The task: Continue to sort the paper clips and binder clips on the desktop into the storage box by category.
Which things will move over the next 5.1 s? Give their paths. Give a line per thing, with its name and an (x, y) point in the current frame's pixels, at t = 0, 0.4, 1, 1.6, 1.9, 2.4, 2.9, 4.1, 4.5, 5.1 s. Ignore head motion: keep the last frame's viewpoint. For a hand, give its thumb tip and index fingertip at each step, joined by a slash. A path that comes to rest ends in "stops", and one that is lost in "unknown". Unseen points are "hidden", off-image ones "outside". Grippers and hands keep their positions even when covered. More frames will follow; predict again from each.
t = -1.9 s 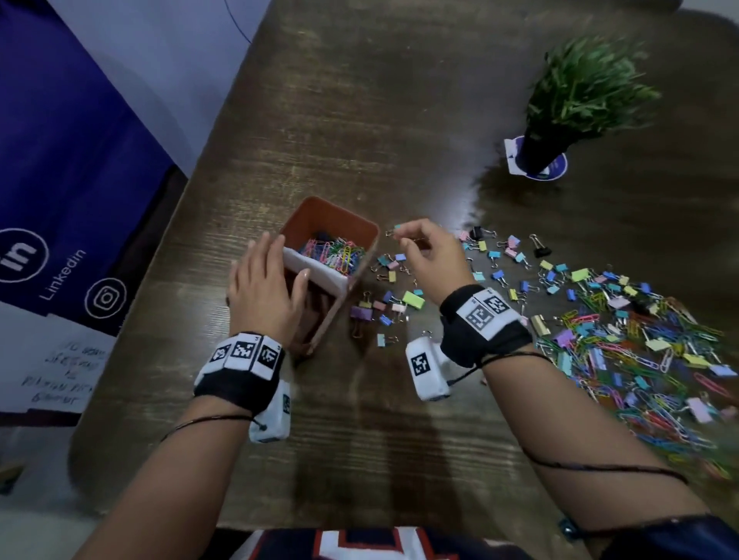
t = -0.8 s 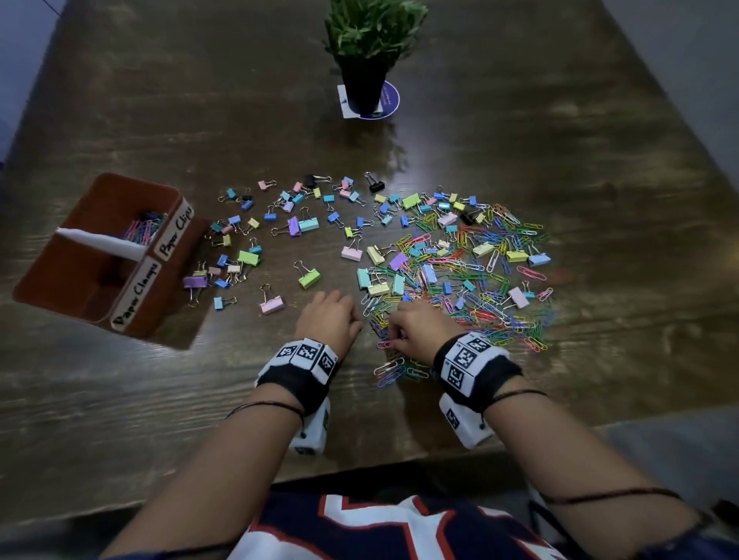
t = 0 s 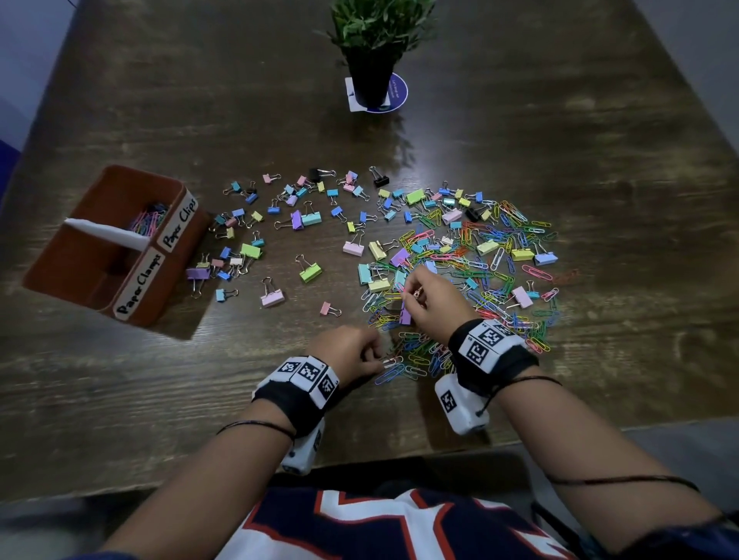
white paper clip: (390, 363) (387, 355) (295, 266) hidden hidden hidden hidden hidden hidden hidden
pink paper clip: (416, 293) (400, 292) (350, 270) (277, 249) (229, 229) (113, 195) hidden hidden hidden hidden
left hand: (380, 363)/(378, 355) (372, 355)/(371, 354) (283, 278)/(279, 282) (123, 197)/(126, 211) (66, 221)/(58, 209) (85, 232)/(66, 211) (100, 230)/(81, 207) (374, 293)/(367, 290) (360, 292)/(364, 296) (272, 251)/(269, 253)
right hand: (405, 293)/(408, 296) (403, 296)/(408, 297) (356, 276)/(360, 277) (286, 257)/(289, 256) (241, 239)/(239, 238) (134, 205)/(118, 202) (207, 203)/(192, 204) (393, 318)/(386, 307) (396, 318)/(395, 316) (346, 269)/(348, 265)

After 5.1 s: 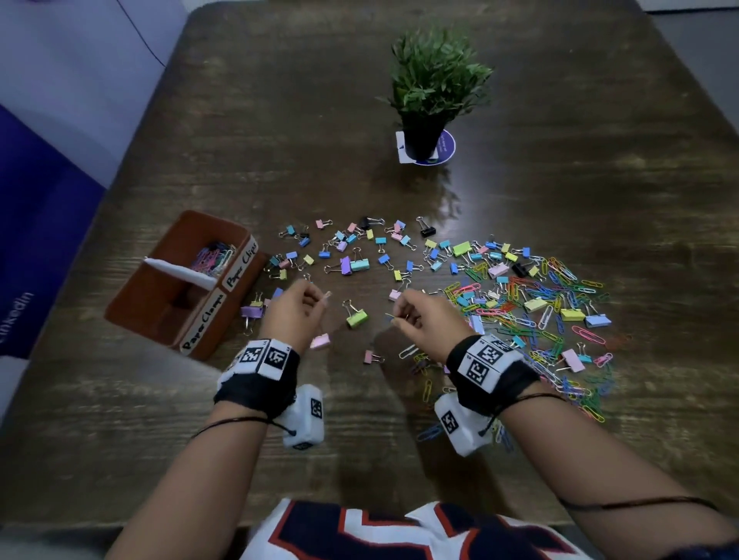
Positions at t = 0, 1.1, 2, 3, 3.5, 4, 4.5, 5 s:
blue paper clip: (390, 315) (236, 259) hidden hidden hidden hidden hidden hidden
white paper clip: hidden hidden hidden hidden (394, 357) (401, 371) (388, 364) (286, 276)
yellow paper clip: hidden hidden hidden hidden hidden hidden (404, 369) (369, 324)
left hand: (325, 298)/(322, 300) (173, 278)/(150, 254) (249, 292)/(235, 258) (407, 349)/(406, 351) (390, 355)/(395, 355) (400, 371)/(403, 360) (389, 362)/(383, 352) (289, 278)/(287, 281)
right hand: (395, 321)/(397, 318) (246, 266)/(241, 261) (324, 293)/(313, 293) (433, 390)/(432, 382) (436, 389)/(433, 388) (417, 361)/(409, 357) (415, 368)/(410, 364) (383, 328)/(376, 325)

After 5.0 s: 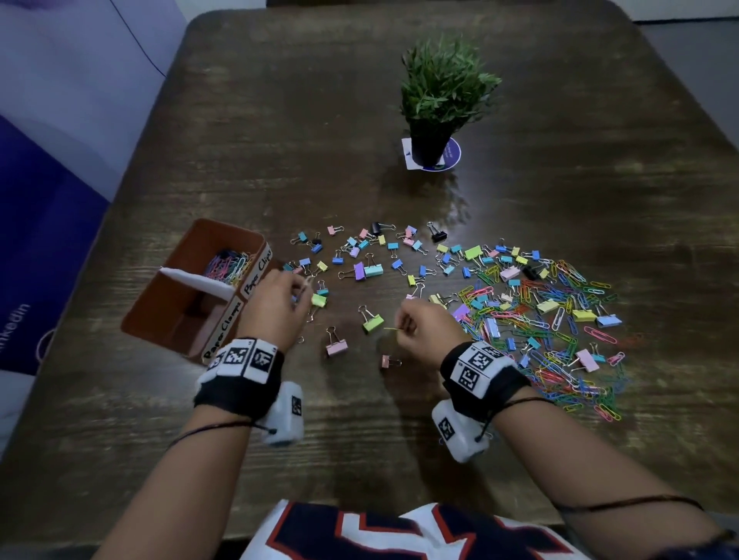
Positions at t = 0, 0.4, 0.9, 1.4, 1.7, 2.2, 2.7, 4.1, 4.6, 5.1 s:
white paper clip: (307, 283) (236, 250) hidden hidden hidden hidden hidden hidden hidden hidden
yellow paper clip: (390, 329) (379, 332) (364, 323) (255, 268) (221, 263) hidden hidden hidden hidden hidden
left hand: (311, 285)/(308, 288) (234, 258)/(236, 272) (170, 278)/(166, 270) (184, 285)/(162, 265) (187, 285)/(163, 265) (188, 285)/(163, 264) (319, 311)/(316, 295) (427, 341)/(429, 338) (441, 307)/(435, 306) (438, 311)/(431, 307)
right hand: (403, 333)/(398, 330) (390, 334)/(386, 333) (372, 325)/(366, 323) (267, 270)/(260, 268) (233, 258)/(222, 257) (238, 260)/(226, 257) (392, 311)/(383, 312) (470, 354)/(473, 354) (459, 314)/(451, 311) (456, 314)/(452, 306)

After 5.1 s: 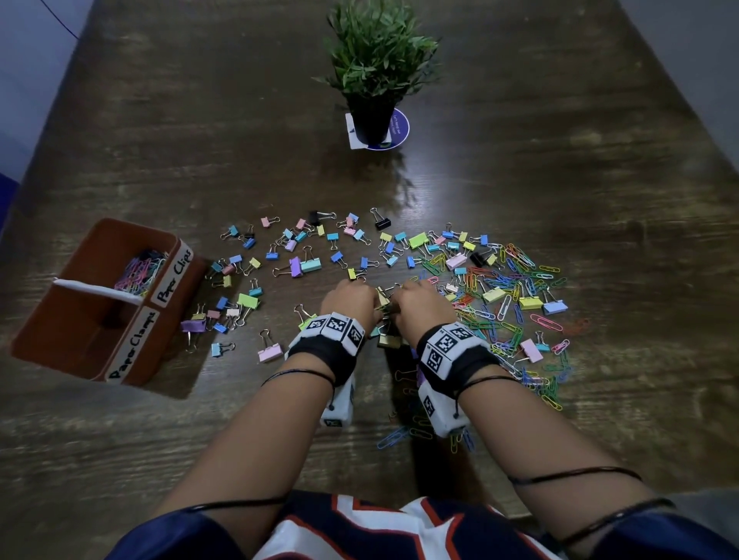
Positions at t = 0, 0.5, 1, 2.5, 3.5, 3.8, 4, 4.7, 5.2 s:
orange paper clip: hidden (335, 297) (156, 261) hidden hidden hidden hidden hidden hidden
green and yellow paper clips: hidden (405, 292) (327, 305) (110, 258) hidden hidden hidden hidden hidden
pink paper clip: hidden hidden hidden hidden hidden hidden hidden (423, 284) (434, 268)
left hand: (379, 307)/(372, 303) (337, 294)/(334, 299) (153, 263)/(154, 267) (78, 291)/(50, 270) (252, 281)/(250, 268) (366, 287)/(361, 276) (402, 282)/(395, 268) (414, 282)/(406, 280) (401, 282)/(402, 283)
right hand: (397, 309)/(394, 300) (392, 292)/(394, 294) (319, 309)/(321, 306) (119, 264)/(119, 259) (339, 288)/(330, 286) (429, 279)/(424, 278) (440, 276)/(436, 276) (436, 284)/(434, 287) (444, 272)/(445, 273)

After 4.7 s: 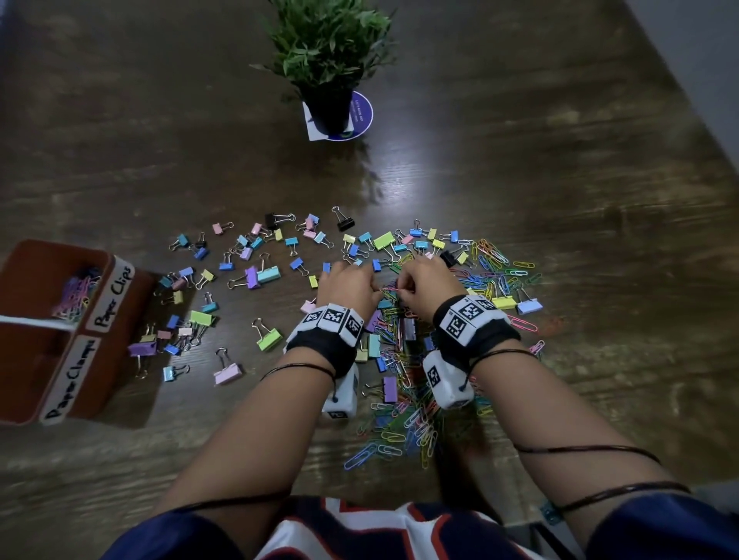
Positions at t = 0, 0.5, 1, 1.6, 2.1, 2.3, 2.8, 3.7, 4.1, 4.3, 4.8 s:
pink paper clip: (389, 289) (399, 272) (411, 286) (385, 282) (305, 279) (261, 293) (230, 300) (65, 296) hidden hidden hidden
yellow paper clip: hidden hidden hidden (335, 302) (170, 294) (58, 284) hidden hidden hidden hidden hidden
left hand: (380, 287)/(371, 285) (364, 289)/(366, 290) (381, 293)/(378, 291) (334, 298)/(330, 298) (175, 292)/(172, 295) (53, 289)/(47, 293) (8, 298)/outside (2, 320)/outside (0, 321)/outside (17, 319)/outside (258, 310)/(258, 284)
right hand: (403, 288)/(402, 291) (409, 276)/(410, 278) (421, 289)/(421, 288) (396, 283)/(395, 287) (313, 285)/(312, 284) (265, 301)/(266, 300) (238, 308)/(235, 306) (73, 297)/(72, 293) (69, 289)/(75, 278) (110, 293)/(104, 285) (326, 293)/(321, 291)

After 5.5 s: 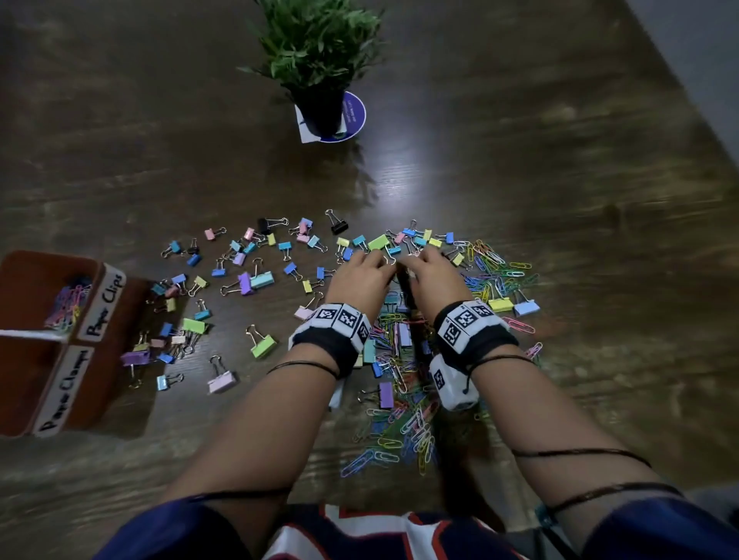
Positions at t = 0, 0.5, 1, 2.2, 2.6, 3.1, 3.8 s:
yellow-green paper clip: hidden hidden (422, 304) (243, 333) (219, 334) (177, 310) (65, 308)
left hand: (389, 278)/(393, 265) (370, 278)/(364, 274) (393, 312)/(392, 309) (126, 318)/(112, 324) (48, 292)/(36, 287) outside outside
right hand: (415, 278)/(398, 259) (415, 278)/(415, 279) (432, 302)/(430, 305) (250, 335)/(249, 336) (228, 337)/(226, 338) (185, 312)/(181, 314) (68, 306)/(77, 316)

